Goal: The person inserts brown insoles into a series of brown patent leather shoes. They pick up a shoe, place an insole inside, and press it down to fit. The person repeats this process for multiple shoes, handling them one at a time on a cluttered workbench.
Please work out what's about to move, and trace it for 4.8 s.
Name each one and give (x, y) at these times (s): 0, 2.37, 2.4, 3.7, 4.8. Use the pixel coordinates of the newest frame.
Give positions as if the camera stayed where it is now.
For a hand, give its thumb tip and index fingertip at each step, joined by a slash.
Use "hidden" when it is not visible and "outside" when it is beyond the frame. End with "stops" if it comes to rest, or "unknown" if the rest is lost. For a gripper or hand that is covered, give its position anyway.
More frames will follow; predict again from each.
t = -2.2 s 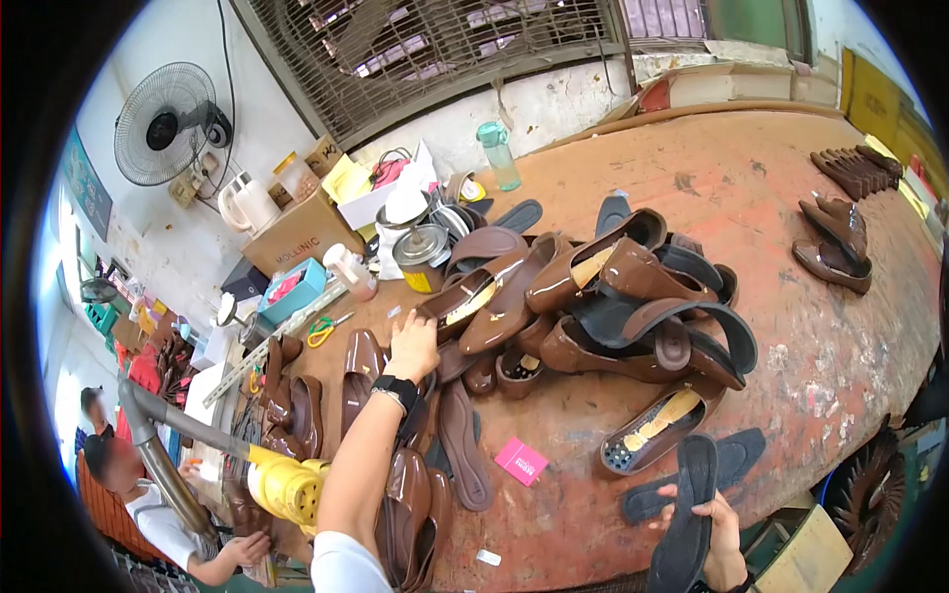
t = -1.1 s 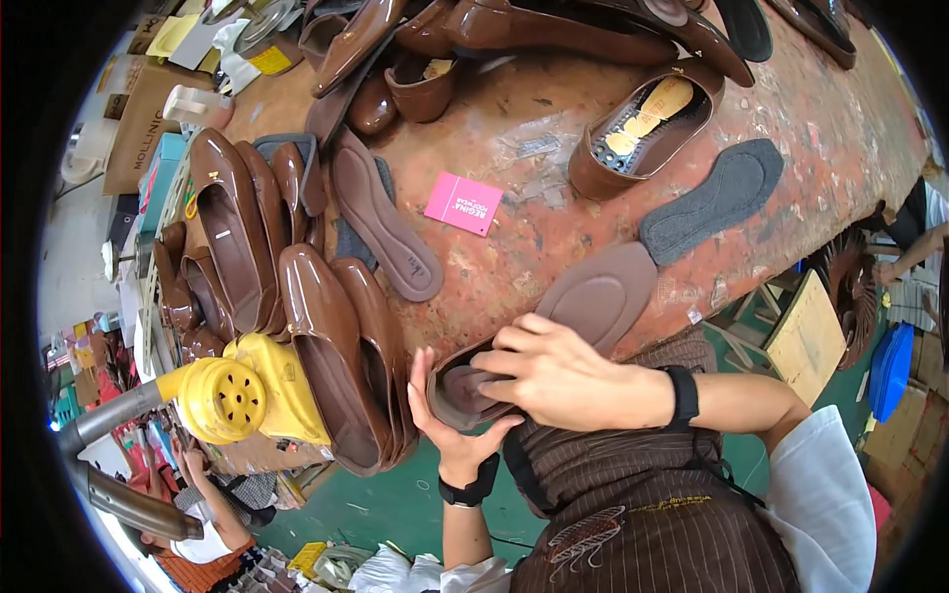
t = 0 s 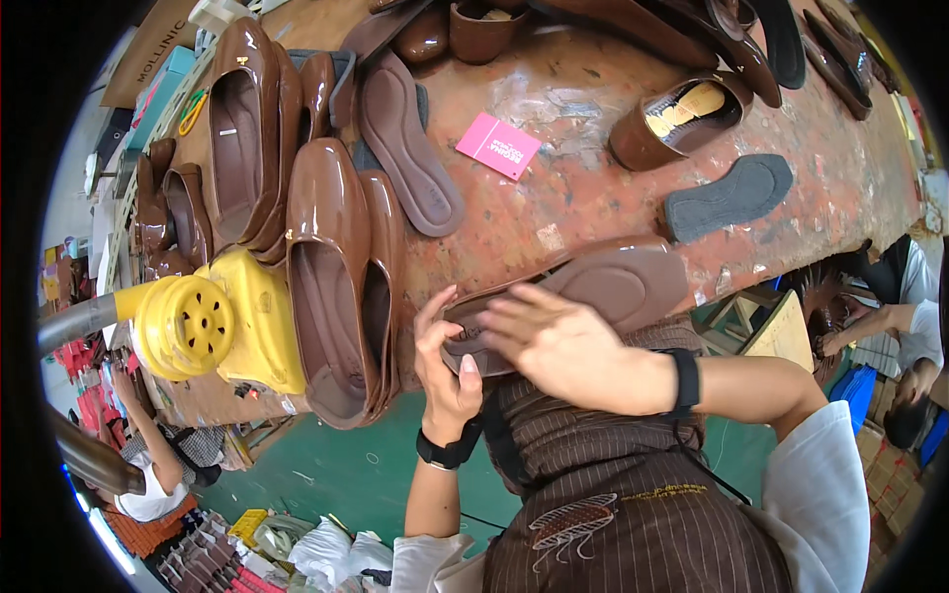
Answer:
brown patent shoe: (549, 296) (565, 230) (567, 226) (294, 264) (293, 261)
brown patent shoe: (679, 122) (679, 122) (679, 122) (679, 122) (568, 288)
brown insole with dark underside: (578, 304) (572, 272) (573, 310) (302, 314) (292, 304)
brown insole with dark underside: (727, 197) (727, 197) (727, 197) (804, 203) (649, 265)
left hand: (474, 352)/(454, 322) (603, 353)/(521, 289) (604, 352)/(523, 288) (339, 377)/(294, 360) (521, 363)/(421, 312)
right hand: (521, 359)/(494, 330) (543, 254)/(557, 195) (541, 238)/(553, 185) (856, 207)/(844, 188) (612, 320)/(588, 300)

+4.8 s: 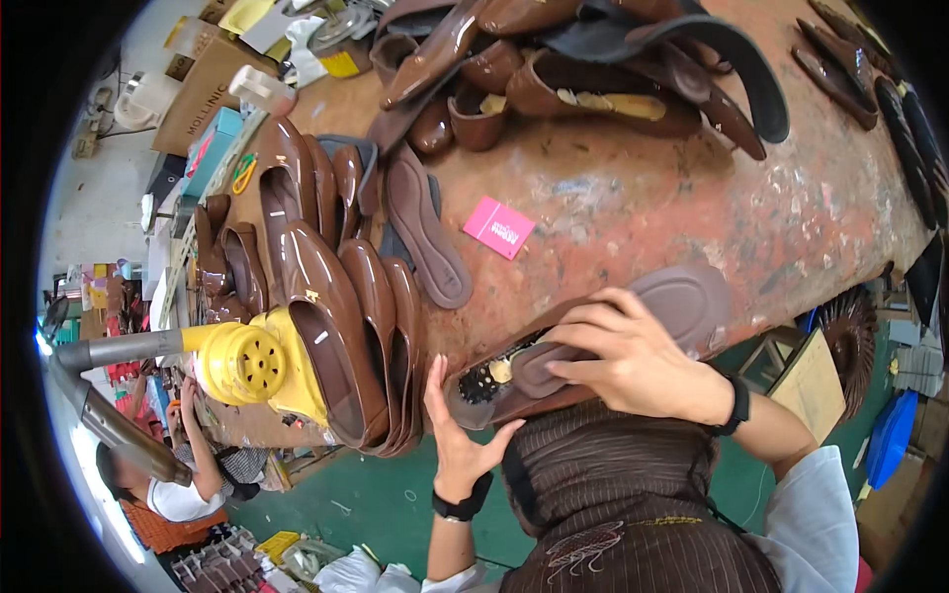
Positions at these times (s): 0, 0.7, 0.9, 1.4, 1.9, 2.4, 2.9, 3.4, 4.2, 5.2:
brown patent shoe: (549, 356) (524, 350) (527, 350) (538, 343) (572, 303) (568, 301) (567, 300) (562, 318) (320, 334) hidden
brown insole with dark underside: (630, 329) (562, 360) (561, 352) (545, 327) (584, 339) (579, 344) (579, 336) (562, 353) (324, 366) hidden
brown insole with dark underside: (426, 225) (426, 225) (426, 225) (426, 225) (426, 225) (426, 225) (426, 225) (426, 225) (421, 240) (600, 150)
left hand: (521, 417)/(427, 376) (535, 438)/(404, 395) (499, 420)/(461, 368) (556, 415)/(502, 378) (602, 422)/(586, 392) (609, 421)/(587, 376) (606, 423)/(587, 383) (588, 439)/(578, 415) (384, 419)/(357, 417) (425, 418)/(333, 433)
right hand: (588, 382)/(564, 366) (512, 410)/(490, 391) (504, 425)/(481, 408) (546, 318)/(535, 280) (589, 375)/(572, 343) (578, 312)/(571, 263) (567, 311)/(564, 281) (561, 322)/(548, 298) (456, 283)/(456, 278) (694, 220)/(644, 130)

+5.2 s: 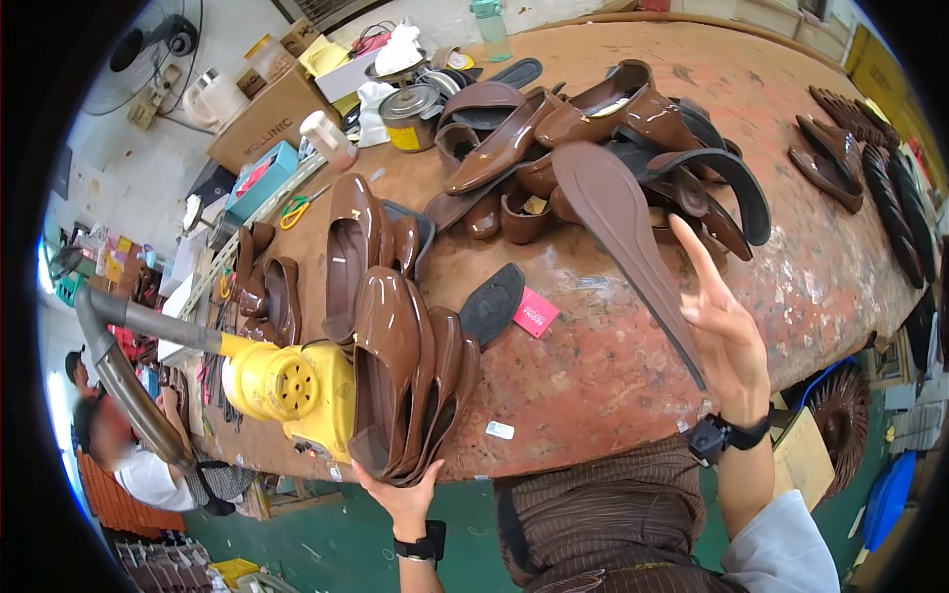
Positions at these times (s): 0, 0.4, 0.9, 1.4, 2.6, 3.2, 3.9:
brown insole with dark underside: (630, 252) (678, 273) (668, 298) stops
stack of nested brown shoes: (411, 378) (408, 376) (428, 362) (475, 361) (367, 501) (331, 490) (308, 500)
left hand: (438, 463)/(350, 458) (448, 454)/(365, 462) (456, 479)/(381, 453) (393, 458)/(406, 416) (313, 569)/(325, 524) (271, 558)/(269, 508) (263, 560)/(259, 520)
right hand: (693, 307)/(664, 239) (745, 302)/(736, 259) (423, 429)/(445, 408) (490, 454)/(479, 412) (417, 495)/(417, 482) (386, 485)/(386, 471) (359, 485)/(358, 475)

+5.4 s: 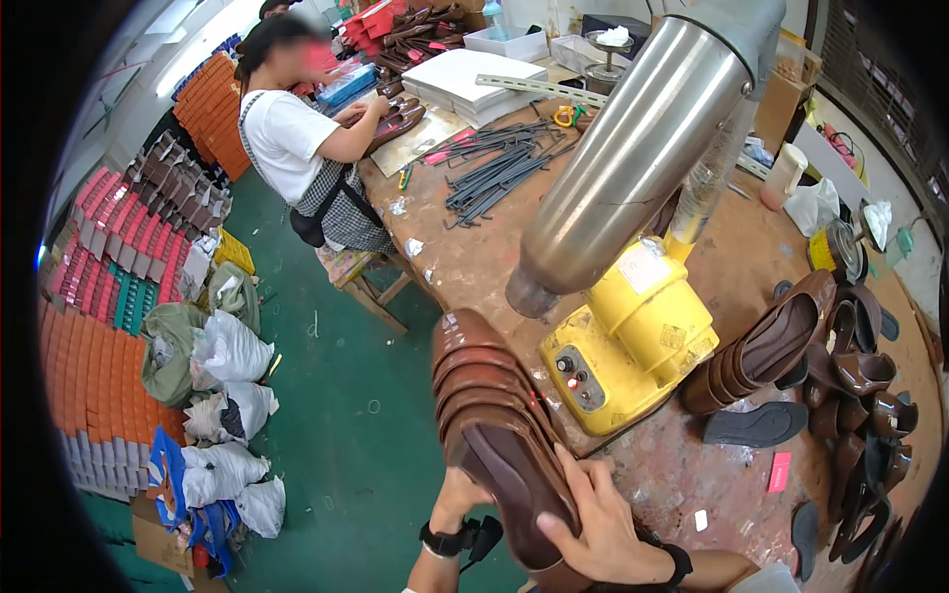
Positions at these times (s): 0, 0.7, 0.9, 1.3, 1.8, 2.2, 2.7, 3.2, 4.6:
brown patent shoe: (845, 471) (845, 471) (845, 471) (845, 471) (845, 471) (845, 471) (845, 471) (845, 471) (747, 514)
stack of nested brown shoes: (504, 437) hidden hidden hidden hidden hidden hidden (537, 222) (537, 222)
right hand: (548, 513)/(561, 452) (677, 476)/(665, 468) (682, 475)/(672, 465) (694, 464)/(687, 453) (697, 465)/(690, 453) (702, 460)/(694, 452) (697, 463)/(692, 451) (707, 475)/(704, 460) (792, 559)/(792, 554)

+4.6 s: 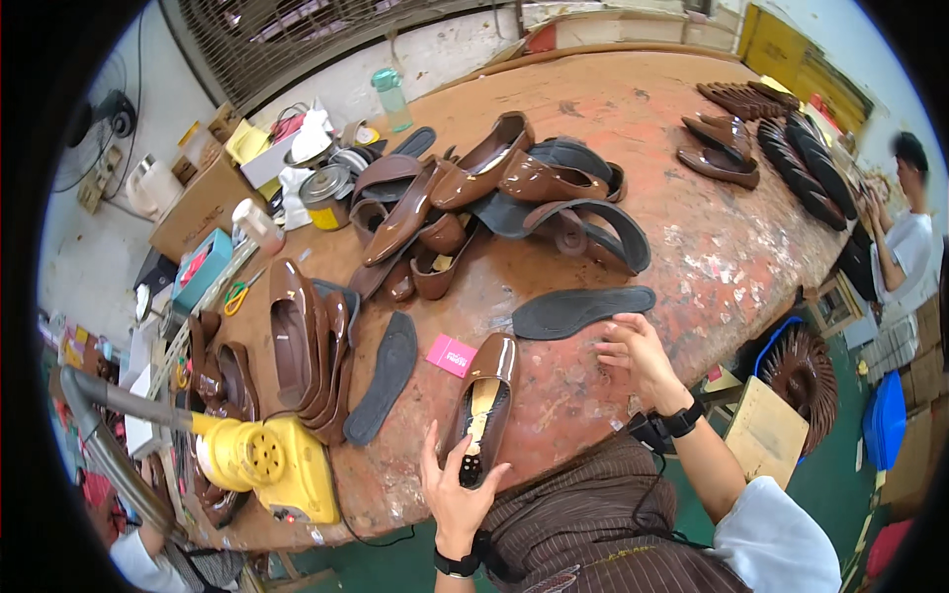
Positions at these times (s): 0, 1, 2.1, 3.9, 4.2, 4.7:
brown patent shoe: (482, 408) (470, 440) (454, 421) (503, 403) stops
brown insole with dark underside: (583, 311) (580, 343) (496, 436) (509, 423) stops
left hand: (497, 465)/(470, 439) (473, 496)/(385, 470) (489, 505)/(372, 487) (560, 491)/(540, 470) (559, 495)/(540, 476) (558, 492)/(538, 468)
right hand: (611, 325)/(612, 319) (594, 343)/(579, 296) (467, 486)/(459, 480) (508, 412)/(495, 397) (503, 438)/(488, 401) (509, 416)/(495, 384)

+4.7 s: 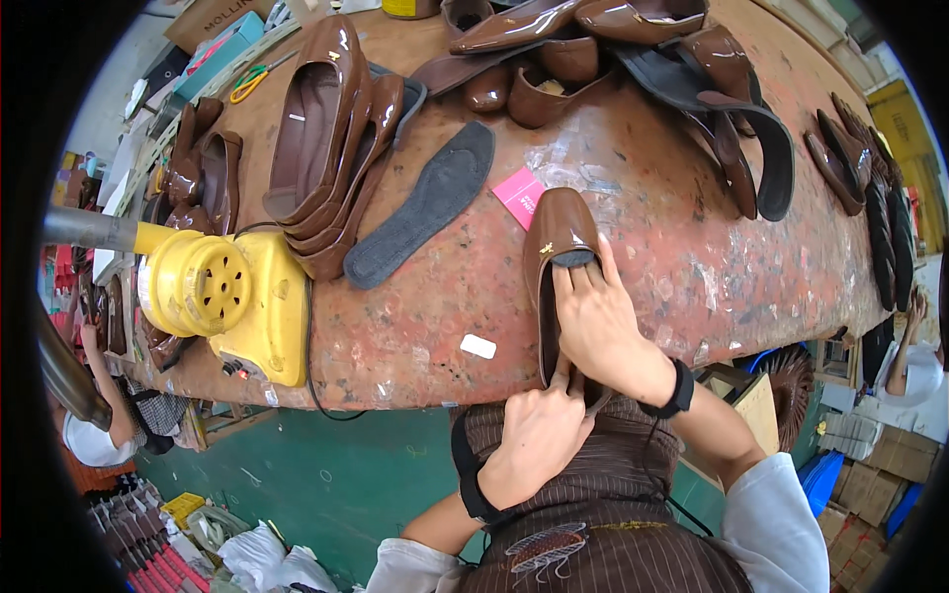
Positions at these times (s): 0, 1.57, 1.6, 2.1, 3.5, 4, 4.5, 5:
brown patent shoe: (564, 288) (358, 341) (360, 334) (371, 316) stops
brown patent shoe: (512, 25) (512, 25) (512, 25) (536, 19) (533, 321) (543, 322) (544, 316) (570, 283)
brown insole with dark underside: (571, 311) (356, 367) (359, 360) (367, 344) stops
brown insole with dark underside: (421, 205) (446, 211) (468, 201) (701, 308) (578, 337) (566, 332) (565, 332) (592, 305)
left hand: (585, 416)/(572, 378) (383, 456)/(366, 445) (379, 449)/(359, 434) (521, 45)/(518, 8) (515, 394)/(415, 327) (521, 412)/(412, 324) (471, 364)/(456, 344) (591, 402)/(576, 363)
right hand: (567, 305)/(565, 258) (500, 213)/(501, 193) (520, 206)/(521, 187) (699, 325)/(696, 256) (502, 391)/(485, 362) (500, 382)/(492, 360) (522, 374)/(507, 352) (593, 292)/(608, 257)

